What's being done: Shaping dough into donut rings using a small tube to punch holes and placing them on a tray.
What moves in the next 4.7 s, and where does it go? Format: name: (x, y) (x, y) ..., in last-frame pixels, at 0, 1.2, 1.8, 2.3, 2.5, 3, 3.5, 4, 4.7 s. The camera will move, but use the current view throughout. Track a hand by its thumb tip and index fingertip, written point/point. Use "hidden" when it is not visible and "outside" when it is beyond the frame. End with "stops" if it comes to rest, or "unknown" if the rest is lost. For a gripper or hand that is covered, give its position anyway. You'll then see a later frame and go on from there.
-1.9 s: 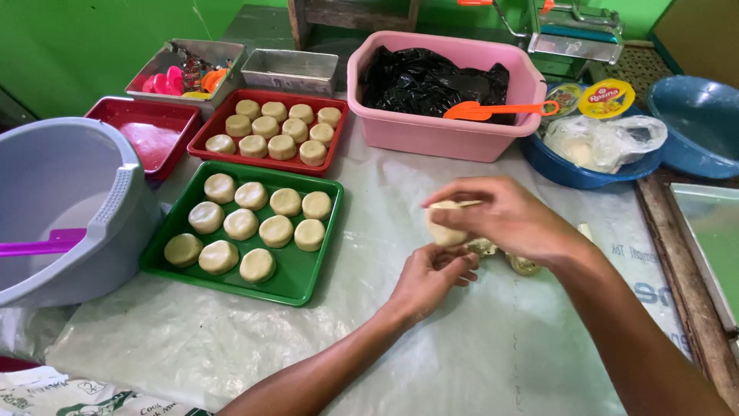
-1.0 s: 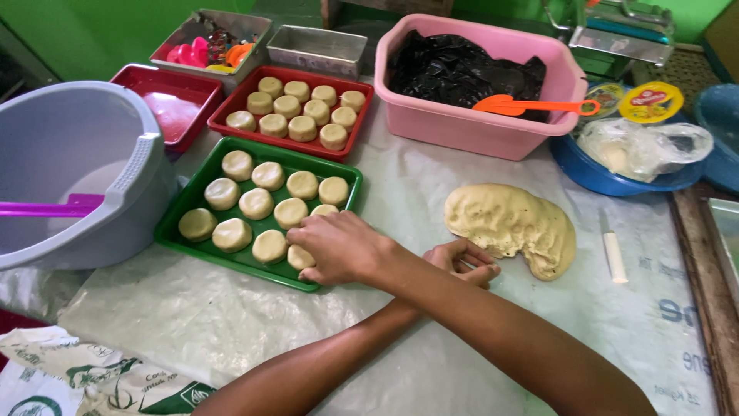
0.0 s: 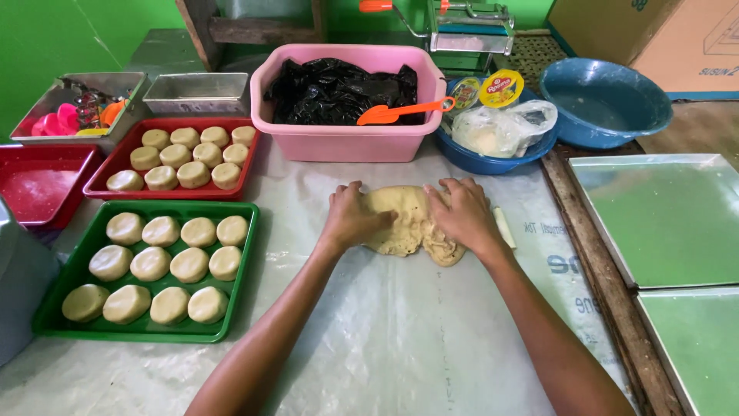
large lump of dough: (410, 220) (413, 238) (412, 243) (409, 248) (408, 245) (413, 246) (414, 253) (390, 279) (367, 289)
left hand: (393, 221)/(360, 188) (398, 226)/(401, 223) (416, 252)/(401, 217) (439, 227)/(427, 211) (445, 238)/(424, 224) (449, 244)/(423, 232) (420, 272)/(397, 230) (398, 299)/(386, 267) (394, 262)/(369, 217)
right hand: (427, 192)/(440, 186) (396, 184)/(398, 202) (416, 206)/(414, 205) (441, 194)/(430, 196) (449, 192)/(431, 200) (435, 204)/(453, 233) (432, 211)/(453, 233) (419, 222)/(428, 246) (395, 246)/(413, 258)

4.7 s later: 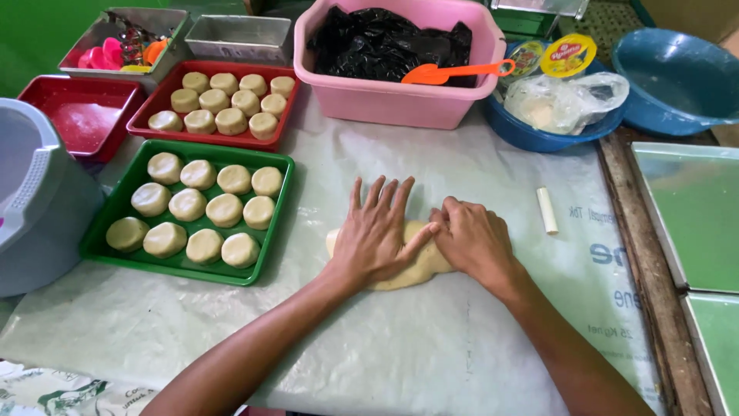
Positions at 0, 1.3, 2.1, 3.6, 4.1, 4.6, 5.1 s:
large lump of dough: (402, 252) (413, 279) (426, 275) (468, 218) (461, 213) (462, 214) (472, 216)
left hand: (434, 228)/(409, 180) (442, 246)/(418, 218) (440, 303)/(429, 254) (468, 205)/(478, 178) (425, 196)/(442, 170) (468, 200)/(439, 178) (483, 229)/(446, 191)
right hand: (432, 213)/(448, 228) (450, 233)/(462, 253) (469, 189)/(461, 218) (441, 186)/(471, 142) (442, 185)/(465, 169) (459, 186)/(454, 167) (490, 169)/(484, 193)

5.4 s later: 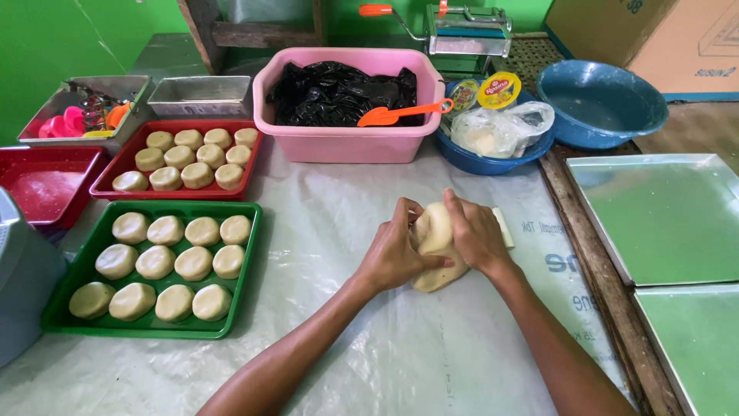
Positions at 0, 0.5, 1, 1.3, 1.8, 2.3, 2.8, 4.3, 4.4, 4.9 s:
large lump of dough: (438, 246) (436, 248) (443, 238) (448, 229) (453, 236) (440, 238) (414, 231) (425, 250) (423, 250) (406, 229)
left hand: (451, 268)/(420, 216) (449, 270)/(416, 219) (448, 254)/(417, 209) (455, 245)/(419, 199) (455, 259)/(429, 213) (460, 241)/(422, 214) (442, 219)/(404, 210) (459, 222)/(421, 224) (450, 212)/(415, 219) (418, 191)/(394, 206)
right hand: (448, 193)/(444, 229) (449, 188)/(454, 230) (488, 169)/(458, 183) (495, 174)/(458, 195) (499, 178)/(477, 204) (487, 182)/(468, 205) (454, 190)/(437, 203) (472, 194)/(437, 193) (474, 190)/(434, 191) (447, 205)/(411, 234)

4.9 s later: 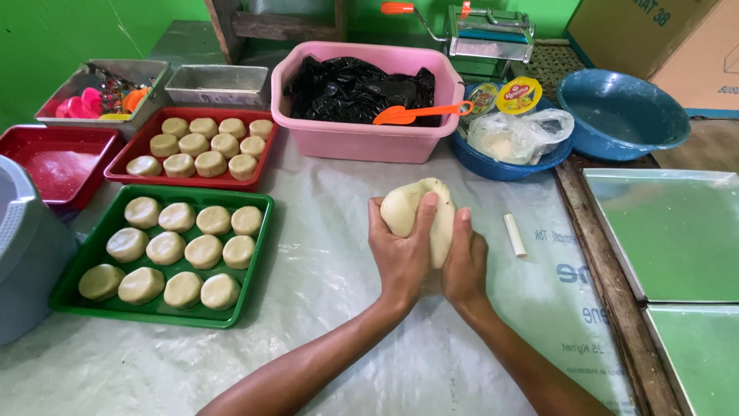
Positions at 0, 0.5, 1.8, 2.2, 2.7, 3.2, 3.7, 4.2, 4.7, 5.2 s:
large lump of dough: (423, 229) (450, 241) (439, 249) (433, 247) (443, 249) (453, 252) (448, 255) (445, 259) (456, 245) (472, 238)
left hand: (439, 191)/(412, 205) (441, 195)/(418, 197) (413, 177)/(421, 226) (421, 180)/(425, 223) (431, 195)/(408, 198) (422, 185)/(458, 210) (453, 206)/(448, 249) (441, 200)/(442, 243) (435, 207)/(444, 234) (497, 257)/(453, 247)
right hand: (465, 207)/(426, 234) (479, 189)/(459, 229) (478, 188)/(448, 210) (449, 203)/(415, 226) (470, 201)/(444, 214) (487, 202)/(463, 210) (484, 214)/(460, 192) (476, 209)/(442, 196) (443, 214)/(466, 189) (489, 185)/(488, 209)

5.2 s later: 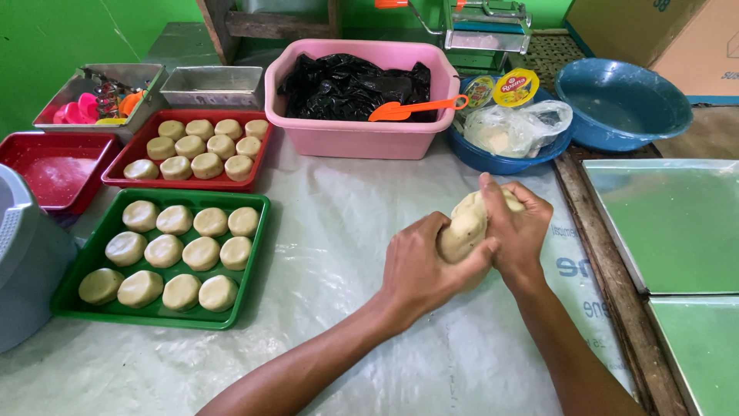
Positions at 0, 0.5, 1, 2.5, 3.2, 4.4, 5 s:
large lump of dough: (468, 231) (449, 240) (452, 246) (437, 257) (435, 258) (459, 235) (452, 238)
left hand: (492, 250)/(448, 240) (470, 233)/(447, 224) (465, 227)/(440, 239) (434, 200)/(426, 233) (430, 195)/(424, 232) (457, 203)/(442, 239) (446, 196)/(437, 231)
right hand: (484, 177)/(483, 201) (476, 183)/(472, 173) (473, 191)/(453, 185) (450, 196)/(464, 245) (455, 196)/(439, 206) (499, 171)/(480, 202) (471, 182)/(458, 218)

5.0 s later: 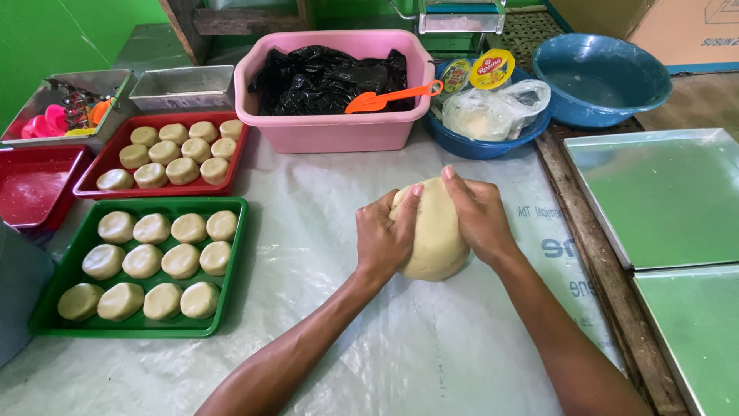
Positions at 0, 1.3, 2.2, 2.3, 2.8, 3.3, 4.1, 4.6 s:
large lump of dough: (432, 230) (414, 226) (444, 228) (438, 230) (431, 237) (437, 218) (426, 209) (423, 211)
left hand: (421, 187)/(416, 223) (366, 175)/(390, 211) (479, 270)/(431, 209) (463, 258)/(427, 216) (459, 251)/(441, 225) (455, 257)/(437, 209) (407, 185)/(399, 182) (437, 236)/(422, 191)
right hand: (448, 171)/(438, 208) (461, 174)/(416, 188) (476, 165)/(455, 186) (454, 175)/(446, 185) (428, 202)/(425, 185) (462, 160)/(466, 169) (460, 186)/(467, 189) (433, 218)/(432, 188)

